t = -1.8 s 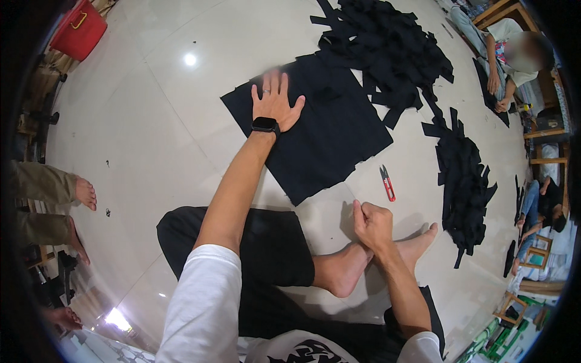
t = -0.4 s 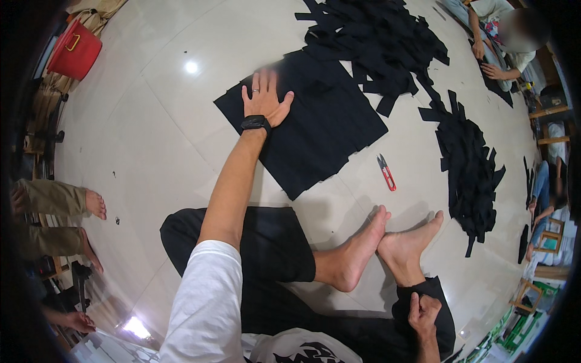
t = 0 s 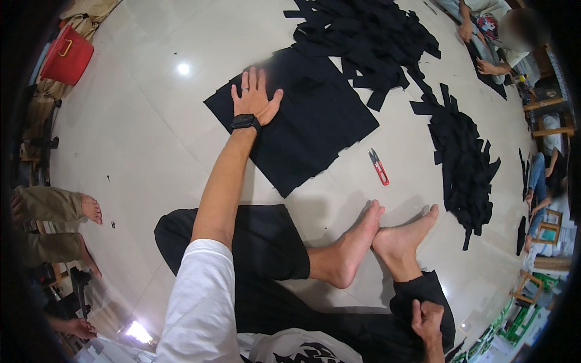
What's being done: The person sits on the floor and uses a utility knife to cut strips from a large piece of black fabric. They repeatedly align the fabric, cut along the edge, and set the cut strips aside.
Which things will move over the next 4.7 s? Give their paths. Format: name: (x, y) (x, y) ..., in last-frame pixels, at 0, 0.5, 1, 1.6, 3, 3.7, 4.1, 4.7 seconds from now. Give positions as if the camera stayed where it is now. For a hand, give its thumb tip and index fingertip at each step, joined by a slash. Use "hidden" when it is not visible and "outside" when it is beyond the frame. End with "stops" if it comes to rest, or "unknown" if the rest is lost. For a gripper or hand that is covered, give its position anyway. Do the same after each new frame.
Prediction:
small wad of black thread: hidden hidden (336, 191) (353, 165) (403, 218) (426, 245) (438, 259) (452, 272)
left hand: (280, 91)/(259, 69) (287, 105)/(265, 81) unknown
right hand: (413, 303)/(420, 316) (333, 178)/(341, 174) (344, 181)/(338, 186) (343, 159)/(342, 174) (395, 216)/(393, 221) (422, 244)/(421, 251) (433, 255)/(433, 263) (450, 271)/(448, 279)

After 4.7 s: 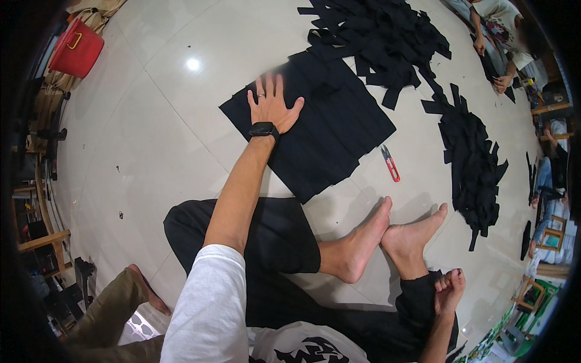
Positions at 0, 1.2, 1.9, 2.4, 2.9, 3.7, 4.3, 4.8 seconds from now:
small wad of black thread: (458, 271) (350, 176) (369, 176) (391, 198) (417, 222) (442, 258) hidden hidden
right hand: (457, 270)/(454, 279) (345, 181)/(355, 183) (362, 170)/(366, 187) (380, 188)/(385, 203) (404, 211)/(417, 209) (433, 250)/(435, 260) (447, 270)/(449, 281) (473, 294)/(471, 302)

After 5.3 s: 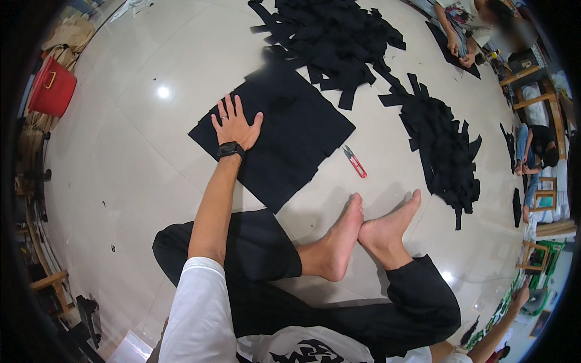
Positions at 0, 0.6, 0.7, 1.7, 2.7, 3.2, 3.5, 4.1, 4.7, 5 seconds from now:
small wad of black thread: hidden hidden hidden (476, 300) (493, 321) hidden hidden hidden hidden hidden
left hand: (259, 114)/(234, 96) (253, 118)/(236, 100) (254, 121)/(237, 102) (351, 202)/(355, 195) (371, 206)/(377, 212) (369, 207)/(376, 215) (359, 202)/(367, 203) (262, 145)/(239, 121) stops
right hand: (511, 277)/(508, 278) (476, 304)/(479, 300) (476, 306)/(479, 301) (473, 302)/(472, 306) (487, 320)/(489, 324) (512, 324)/(513, 330) (531, 299)/(536, 301) (304, 149)/(294, 135) (285, 136)/(279, 120) (319, 150)/(319, 140)

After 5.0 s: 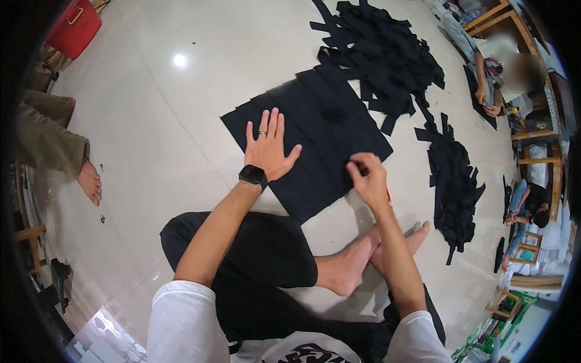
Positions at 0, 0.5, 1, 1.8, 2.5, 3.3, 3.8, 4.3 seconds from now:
left hand: (297, 146)/(279, 114) (309, 168)/(301, 137) (323, 213)/(328, 169) (321, 206)/(329, 168) (320, 204)/(327, 166) unknown
right hand: (350, 166)/(352, 156) (346, 198)/(346, 193) (330, 207)/(330, 202) (333, 204)/(331, 204) (335, 205)/(333, 206) (333, 205)/(331, 207) (344, 203)/(340, 202) (343, 195)/(349, 184)

